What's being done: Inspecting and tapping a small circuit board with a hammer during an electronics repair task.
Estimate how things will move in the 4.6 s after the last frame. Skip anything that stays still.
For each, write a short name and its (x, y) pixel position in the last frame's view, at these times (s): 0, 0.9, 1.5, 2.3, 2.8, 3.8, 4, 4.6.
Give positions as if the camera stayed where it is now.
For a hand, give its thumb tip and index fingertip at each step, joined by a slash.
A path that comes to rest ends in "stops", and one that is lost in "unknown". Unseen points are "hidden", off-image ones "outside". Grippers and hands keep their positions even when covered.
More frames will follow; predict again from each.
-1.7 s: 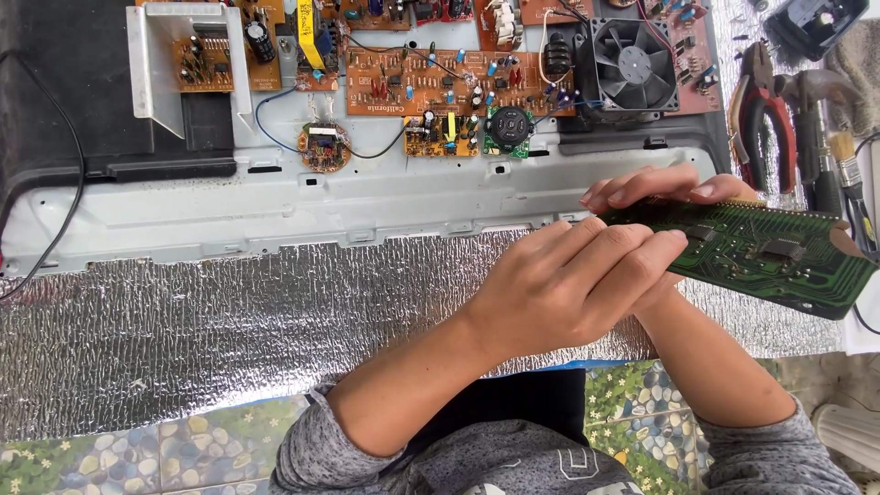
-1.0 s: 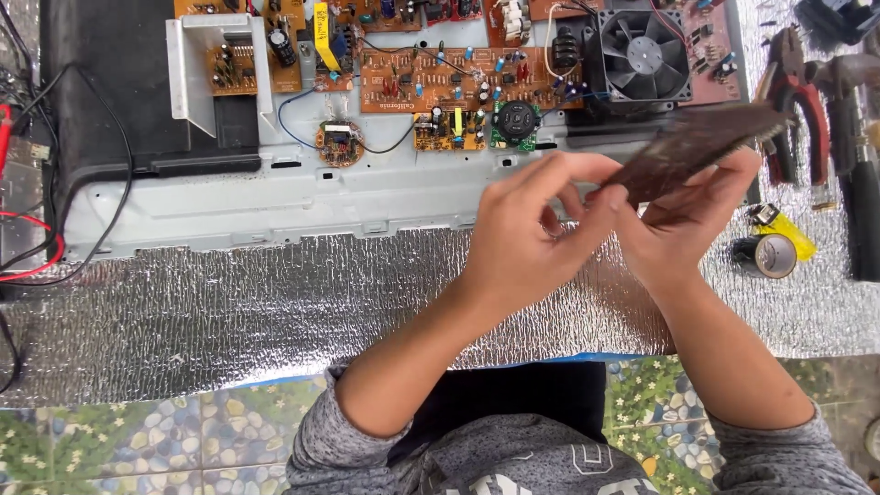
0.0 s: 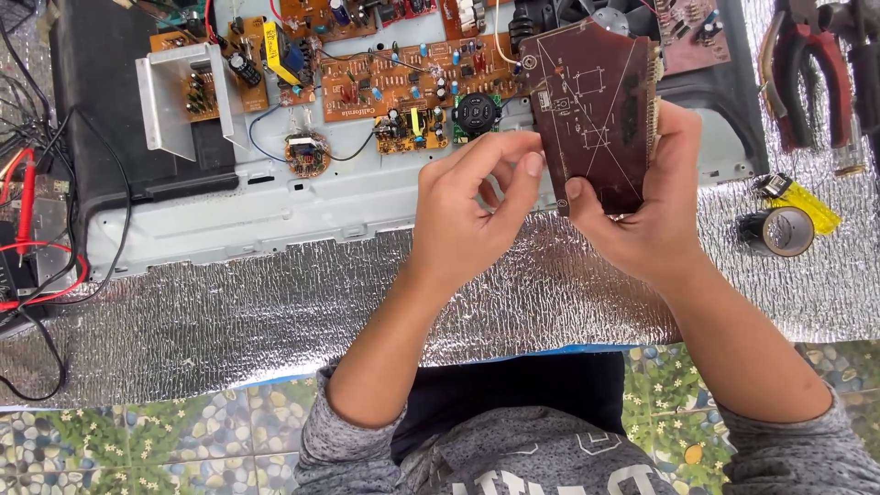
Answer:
small green and brown circuit board: (594, 117) (577, 122) (592, 125) (597, 130) (593, 132) (614, 139) stops
left hand: (534, 162)/(543, 151) (542, 155)/(517, 169) (547, 175)/(553, 168) (554, 186)/(560, 168) (551, 187)/(561, 170) (567, 199)/(568, 183) stops
right hand: (573, 178)/(623, 113) (574, 184)/(608, 123) (592, 169)/(616, 118) (583, 175)/(635, 84) (577, 174)/(624, 82) (588, 179)/(625, 141) (583, 188)/(629, 144) (596, 184)/(633, 141)

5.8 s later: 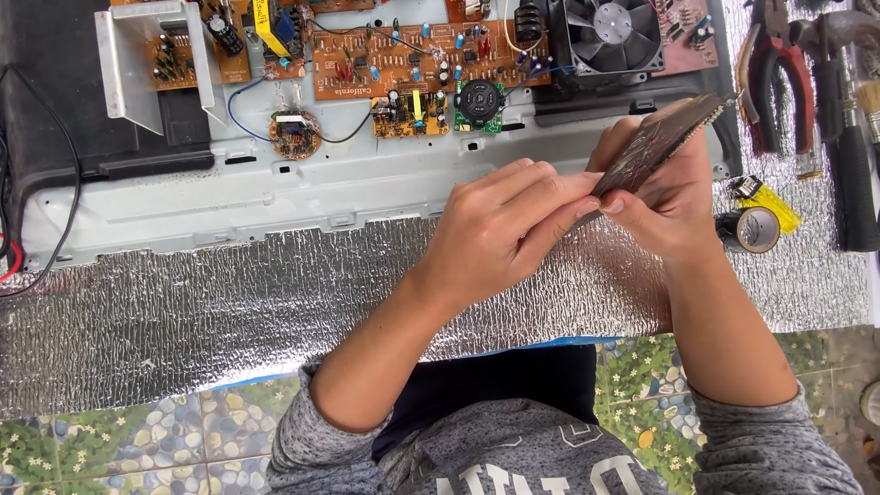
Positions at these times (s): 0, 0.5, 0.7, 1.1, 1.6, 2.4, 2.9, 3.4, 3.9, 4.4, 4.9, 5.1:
small green and brown circuit board: (657, 148) (655, 154) (657, 154) (659, 155) (646, 148) (614, 127) stops
left hand: (590, 207)/(598, 184) (587, 209)/(597, 184) (589, 210)/(601, 189) (592, 211)/(601, 184) (588, 199)/(595, 182) (558, 159)/(551, 162) (557, 156)/(558, 154) (565, 157)/(553, 153) (562, 155)/(552, 156) stops
right hand: (607, 197)/(633, 149) (601, 203)/(639, 152) (615, 208)/(638, 151) (606, 200)/(647, 152) (617, 195)/(632, 131) (592, 183)/(610, 175) (602, 168)/(610, 164) stops

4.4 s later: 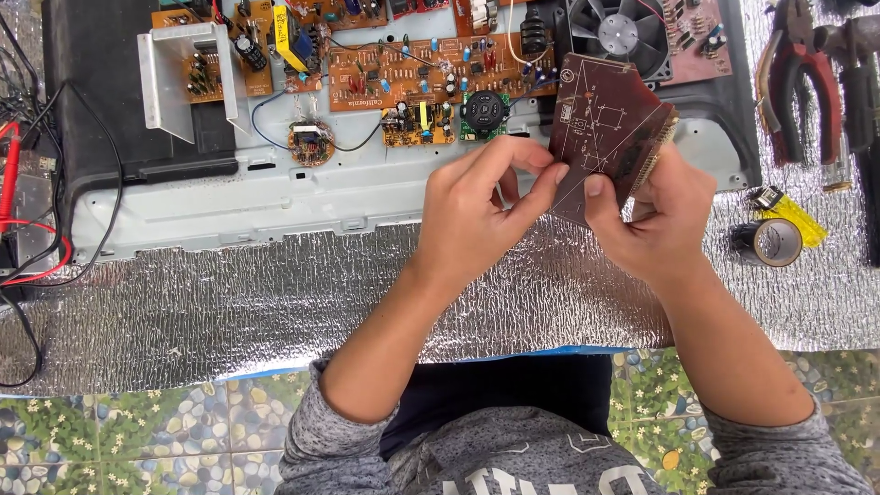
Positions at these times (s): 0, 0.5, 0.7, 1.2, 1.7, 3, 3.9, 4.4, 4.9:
small green and brown circuit board: (608, 135) (604, 134) (607, 132) (603, 135) (608, 129) (579, 139) (684, 119) (665, 118) (692, 125)
left hand: (556, 164)/(547, 164) (551, 163)/(545, 164) (554, 162)/(545, 162) (549, 164)/(546, 165) (547, 163)/(552, 162) (532, 166)/(538, 160) (581, 217)/(580, 185) (588, 199)/(592, 201) (608, 224)/(554, 159)
right hand: (596, 172)/(607, 178) (597, 176)/(607, 180) (597, 175)/(607, 176) (597, 177)/(608, 177) (606, 176)/(612, 180) (575, 170)/(597, 193) (668, 160)/(671, 163) (663, 159)/(662, 152) (673, 156)/(677, 179)

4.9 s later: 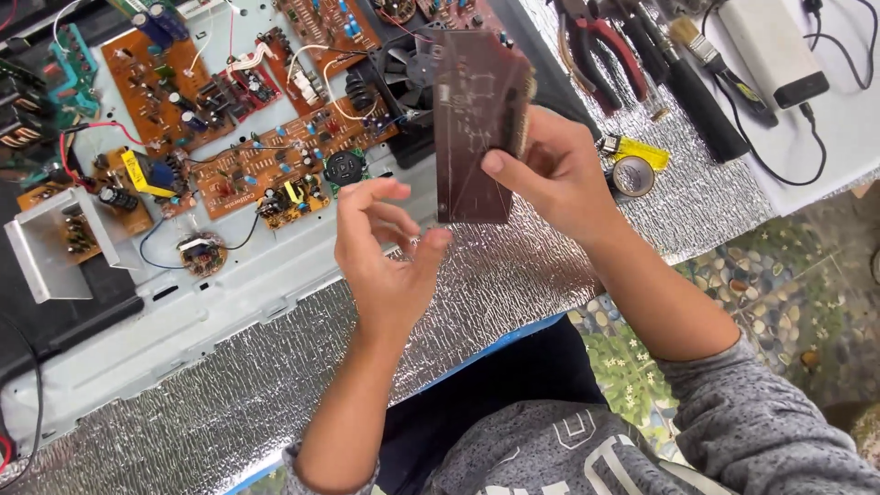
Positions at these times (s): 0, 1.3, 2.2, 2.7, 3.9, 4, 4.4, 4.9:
small green and brown circuit board: (481, 127) (532, 220) (527, 229) (528, 228) (538, 222) stops
claw hammer with black handle: (674, 66) (797, 94) (615, 254) (608, 249) (625, 241) (609, 248) (624, 238) (614, 242)
left hand: (449, 227)/(397, 191) (525, 286)/(486, 203) (524, 275)/(487, 209) stops
right hand: (481, 154)/(493, 169) (770, 89)/(793, 142) (641, 327)/(626, 284) (637, 326)/(626, 282) (645, 317)/(641, 263) (638, 323)/(624, 277) (647, 316)/(642, 260) (644, 322)/(634, 266)

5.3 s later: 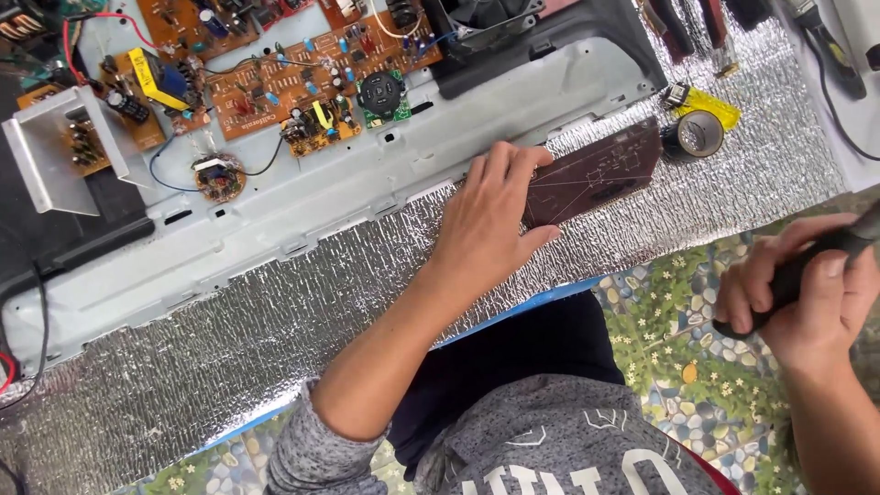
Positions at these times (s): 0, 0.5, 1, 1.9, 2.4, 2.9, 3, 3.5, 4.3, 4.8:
small green and brown circuit board: (594, 172) (593, 216) (595, 226) (592, 234) stops
claw hammer with black handle: (855, 237) (692, 211) (658, 238) (658, 252) (686, 261) (669, 253) (670, 257) (667, 249) (664, 249) (657, 249)
left hand: (560, 237)/(545, 162) (544, 204)/(562, 175) (583, 235)/(562, 178) (580, 241)/(566, 182) stops
right hand: (823, 260)/(778, 250) (678, 278)/(699, 240) (672, 269)/(680, 233) (668, 275)/(677, 247) (693, 287)/(699, 254) (674, 279)/(682, 245) (673, 279)/(681, 246) (672, 276)/(680, 242) (676, 275)/(681, 243) (681, 274)/(679, 241)

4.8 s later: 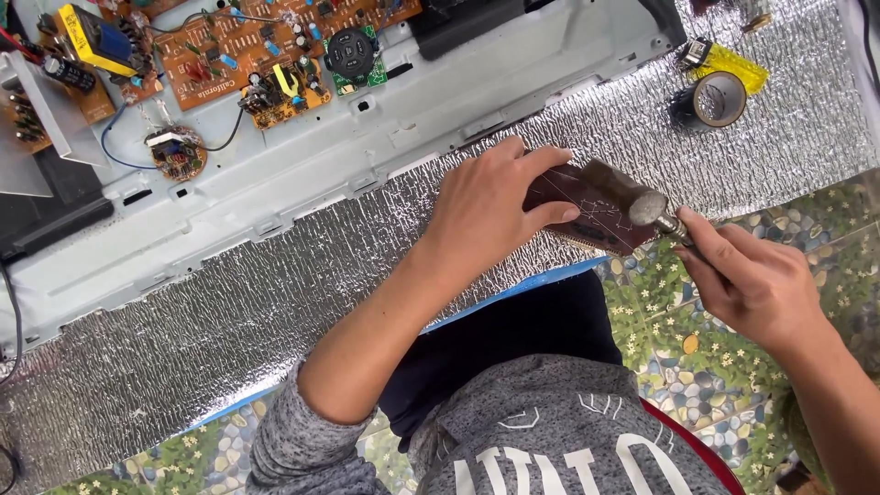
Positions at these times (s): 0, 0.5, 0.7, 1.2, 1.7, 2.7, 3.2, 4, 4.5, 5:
claw hammer with black handle: (665, 224) (657, 218) (669, 231) (673, 228) (686, 233) (656, 223) (667, 233) (673, 233) stops
left hand: (575, 216)/(565, 154) (574, 214)/(566, 156) (576, 223)/(568, 162) (572, 221)/(569, 161) (573, 222)/(569, 164) (571, 226)/(569, 171) stops
right hand: (689, 251)/(690, 217) (678, 249)/(681, 210) (691, 258)/(692, 222) (691, 258)/(695, 220) (705, 266)/(709, 225) (675, 257)/(677, 217) (691, 267)/(693, 225) stops

